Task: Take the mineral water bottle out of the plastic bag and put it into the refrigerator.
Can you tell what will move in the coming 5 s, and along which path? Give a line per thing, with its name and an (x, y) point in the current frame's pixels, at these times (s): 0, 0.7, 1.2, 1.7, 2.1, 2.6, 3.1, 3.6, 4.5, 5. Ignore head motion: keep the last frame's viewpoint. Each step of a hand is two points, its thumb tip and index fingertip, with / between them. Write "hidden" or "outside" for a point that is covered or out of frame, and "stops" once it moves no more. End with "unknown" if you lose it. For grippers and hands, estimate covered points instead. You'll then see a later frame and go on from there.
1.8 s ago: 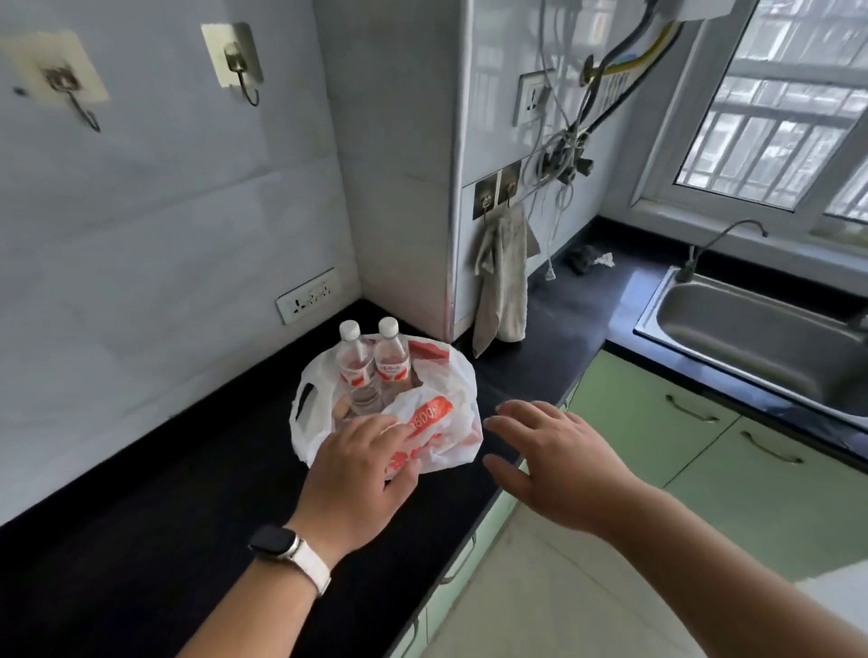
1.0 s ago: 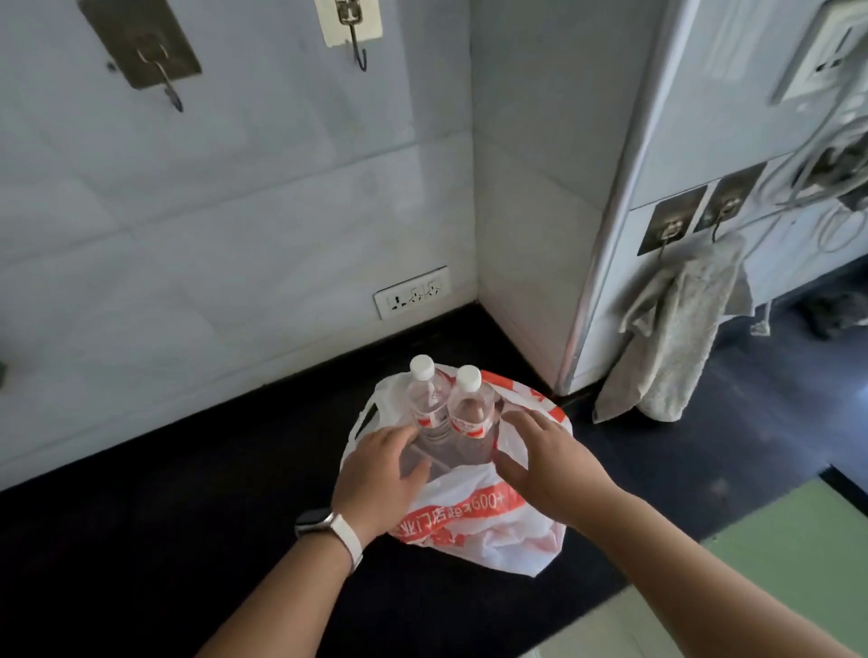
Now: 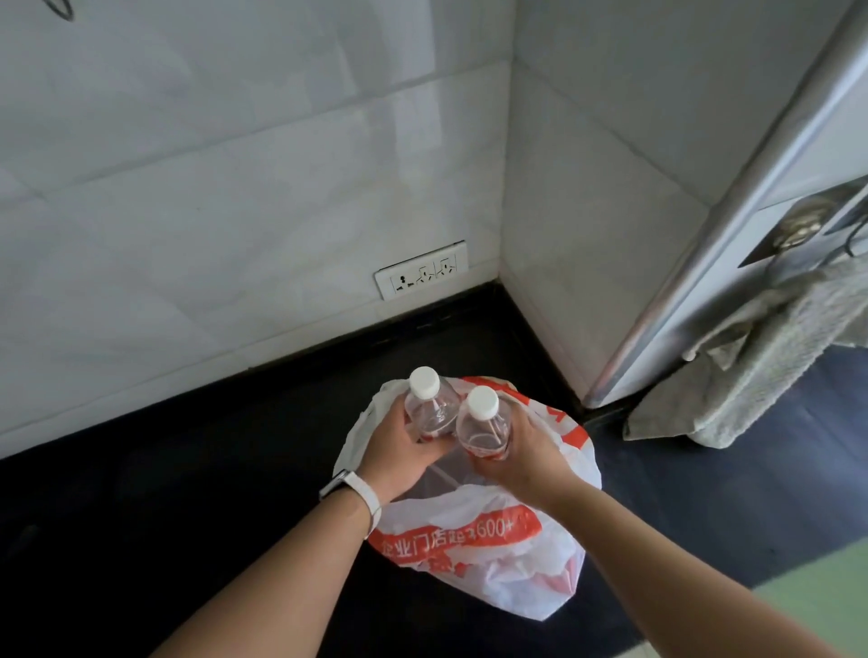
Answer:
clear water bottle with white cap: (431, 414) (389, 437) (285, 534) outside hidden hidden hidden hidden hidden hidden
clear water bottle with white cap: (484, 431) (460, 430) (385, 511) outside hidden hidden hidden hidden hidden hidden
left hand: (464, 434)/(446, 399) (423, 462)/(398, 419) (317, 558)/(287, 488) outside unknown
right hand: (462, 461)/(481, 399) (437, 479)/(459, 417) (344, 577)/(366, 499) outside unknown

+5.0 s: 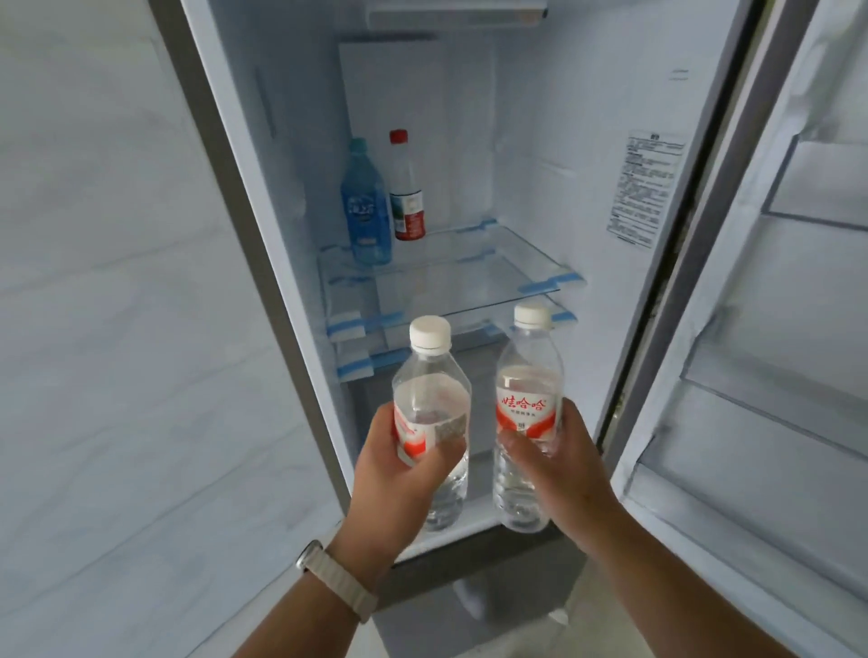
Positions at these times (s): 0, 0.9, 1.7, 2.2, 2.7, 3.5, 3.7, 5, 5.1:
clear water bottle with white cap: (433, 423) (417, 205) (392, 206) (379, 204) (379, 200) (385, 211) (385, 211) hidden hidden
clear water bottle with white cap: (526, 415) (488, 192) (434, 209) (422, 204) (417, 202) (427, 201) (427, 201) hidden hidden
left hand: (463, 434)/(435, 405) (426, 208)/(402, 206) (416, 236)/(391, 206) (402, 229)/(373, 211) (403, 230)/(376, 216) (415, 306)/(400, 292) (423, 353)/(410, 334) unknown
right hand: (496, 431)/(520, 401) (457, 217)/(479, 195) (413, 239)/(435, 216) (408, 244)/(422, 218) (406, 253)/(420, 237) (445, 297)/(446, 288) (458, 334)/(452, 323) outside unknown

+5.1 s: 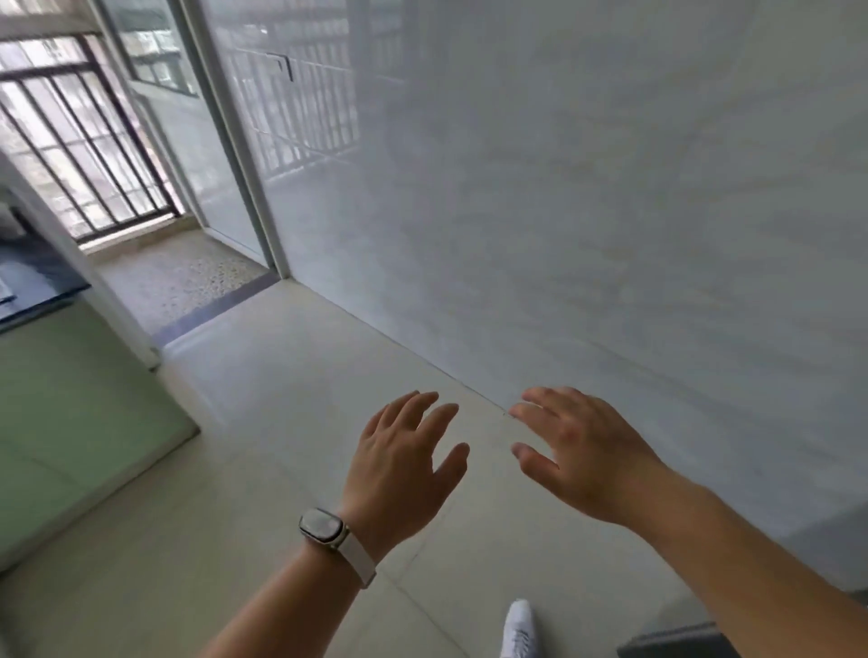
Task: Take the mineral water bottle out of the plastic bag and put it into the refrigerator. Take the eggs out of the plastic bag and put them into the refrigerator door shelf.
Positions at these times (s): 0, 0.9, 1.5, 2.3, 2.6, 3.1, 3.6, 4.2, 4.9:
left hand: (464, 446)/(450, 408) (180, 396)/(152, 385) outside outside outside outside outside outside outside
right hand: (519, 449)/(522, 428) (198, 361)/(181, 349) outside outside outside outside outside outside outside

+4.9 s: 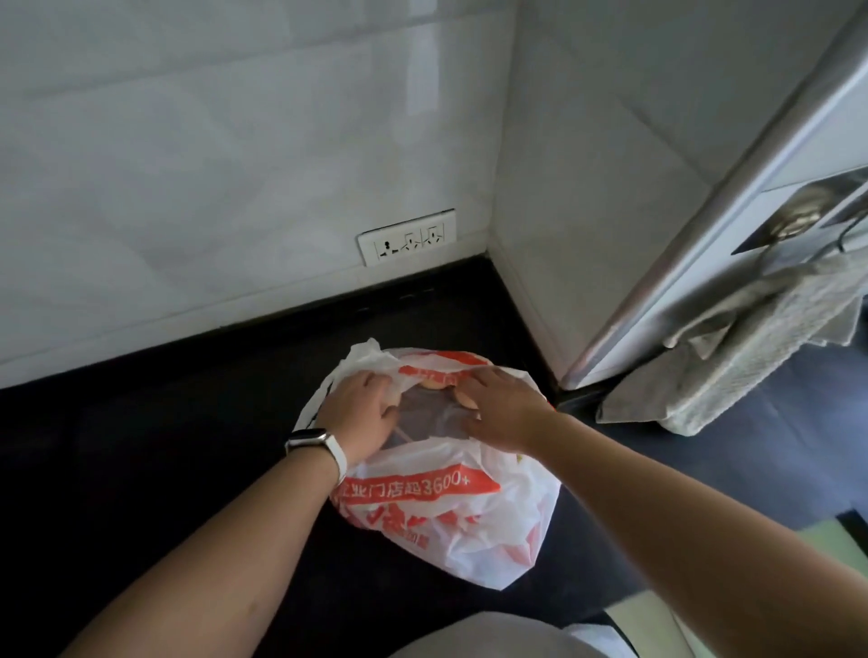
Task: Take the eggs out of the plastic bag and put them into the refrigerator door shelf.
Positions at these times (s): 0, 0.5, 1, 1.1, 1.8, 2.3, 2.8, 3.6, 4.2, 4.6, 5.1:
light brown egg: hidden hidden (396, 413) (396, 416) (387, 439) (388, 488) (393, 533) outside hidden hidden hidden
light brown egg: (465, 396) (465, 408) (465, 419) (465, 422) (472, 450) (478, 485) (488, 502) outside hidden hidden hidden
left hand: (395, 400)/(396, 385) (400, 415)/(402, 402) (406, 422)/(408, 394) (405, 427)/(409, 397) (400, 454)/(396, 412) (412, 500)/(407, 478) (429, 530)/(420, 520) outside unknown
right hand: (459, 417)/(458, 388) (450, 412)/(444, 383) (460, 418)/(454, 402) (458, 423)/(450, 401) (452, 472)/(455, 438) (453, 506)/(457, 491) (463, 527)/(474, 516) outside unknown

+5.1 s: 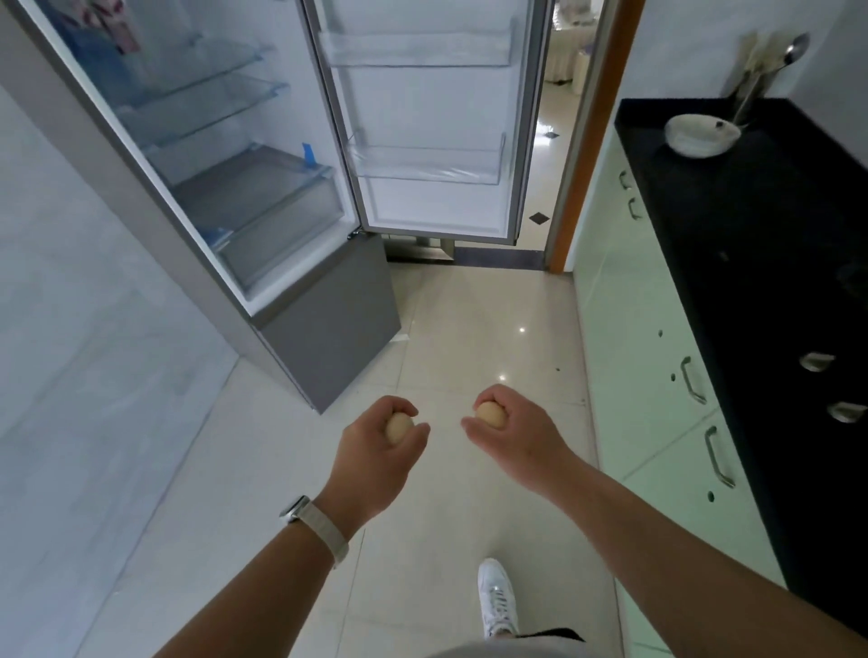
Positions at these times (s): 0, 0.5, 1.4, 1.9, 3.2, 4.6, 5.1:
light brown egg: (399, 427) (395, 315) (322, 221) (333, 198) (397, 153) (388, 159) (386, 159)
light brown egg: (491, 415) (475, 291) (374, 210) (370, 179) (420, 152) (423, 157) (430, 157)
left hand: (423, 425)/(416, 421) (425, 294)/(418, 288) (322, 199)/(315, 192) (334, 177)/(328, 168) (395, 132)/(393, 135) (392, 141)/(396, 133) (391, 123)/(396, 120)
right hand: (466, 421)/(479, 418) (458, 290)/(469, 288) (348, 205)/(358, 202) (348, 172)/(355, 167) (410, 145)/(417, 150) (415, 144)/(423, 150) (419, 131)/(423, 132)

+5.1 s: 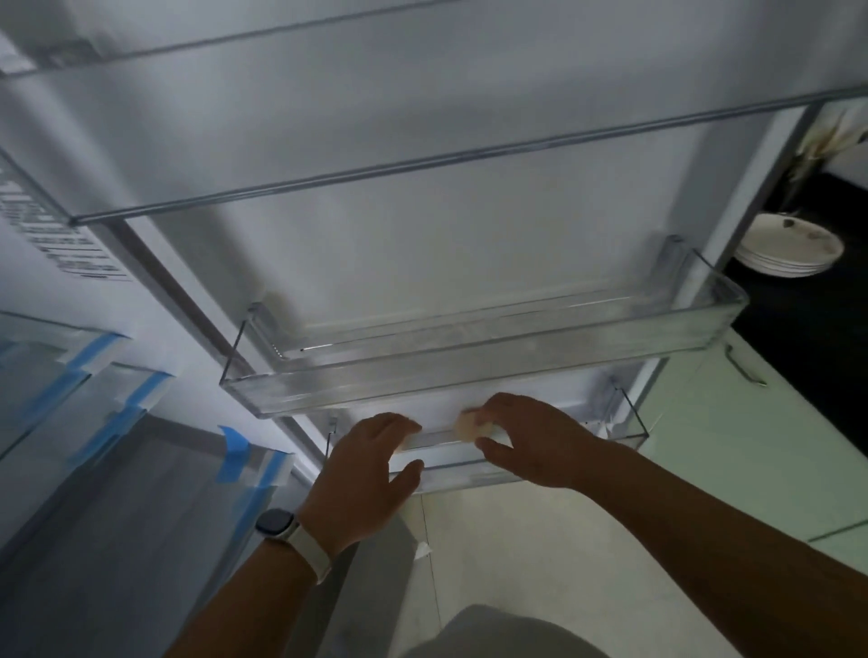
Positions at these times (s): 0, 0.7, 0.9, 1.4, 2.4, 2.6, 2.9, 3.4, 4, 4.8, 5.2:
left hand: (425, 459)/(420, 424) (453, 555)/(467, 513) (506, 620)/(526, 575) outside unknown
right hand: (478, 441)/(474, 421) (513, 579)/(538, 535) outside/(596, 619) outside unknown

